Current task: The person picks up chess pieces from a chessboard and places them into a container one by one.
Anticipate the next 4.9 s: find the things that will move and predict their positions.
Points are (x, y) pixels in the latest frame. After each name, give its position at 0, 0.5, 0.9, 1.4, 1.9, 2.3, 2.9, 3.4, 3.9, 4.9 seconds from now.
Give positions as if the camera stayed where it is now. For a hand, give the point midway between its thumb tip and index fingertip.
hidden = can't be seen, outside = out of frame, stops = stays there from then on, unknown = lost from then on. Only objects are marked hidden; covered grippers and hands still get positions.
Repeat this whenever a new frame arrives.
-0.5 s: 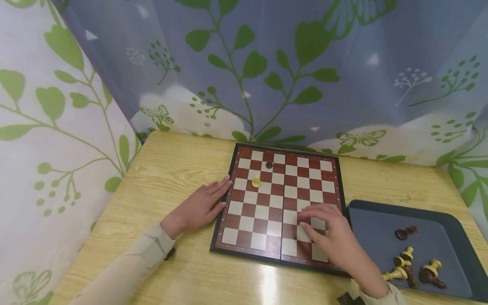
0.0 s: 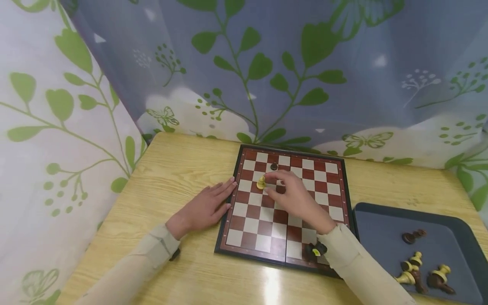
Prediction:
white chess pawn: (261, 183) (260, 183) (260, 179) (273, 190) (289, 205) (314, 223) (357, 245) (386, 251) (405, 255) (402, 255)
right hand: (264, 182) (257, 180) (259, 175) (271, 187) (287, 203) (309, 218) (354, 236) (381, 240) (400, 245) (407, 248)

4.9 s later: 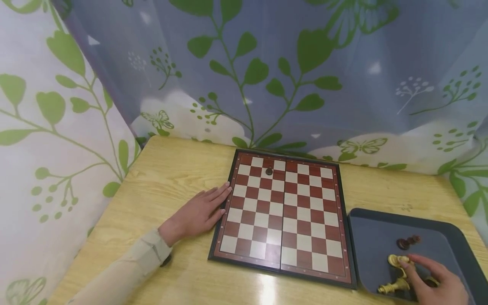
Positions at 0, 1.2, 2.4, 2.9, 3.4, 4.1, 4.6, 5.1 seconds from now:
dark chess pawn: (269, 170) (270, 171) (314, 188) (359, 219) (417, 249) (427, 262) (419, 265) hidden
right hand: (401, 253) (267, 169) (310, 187) (354, 217) (412, 243) (426, 257) (421, 259) (422, 259)

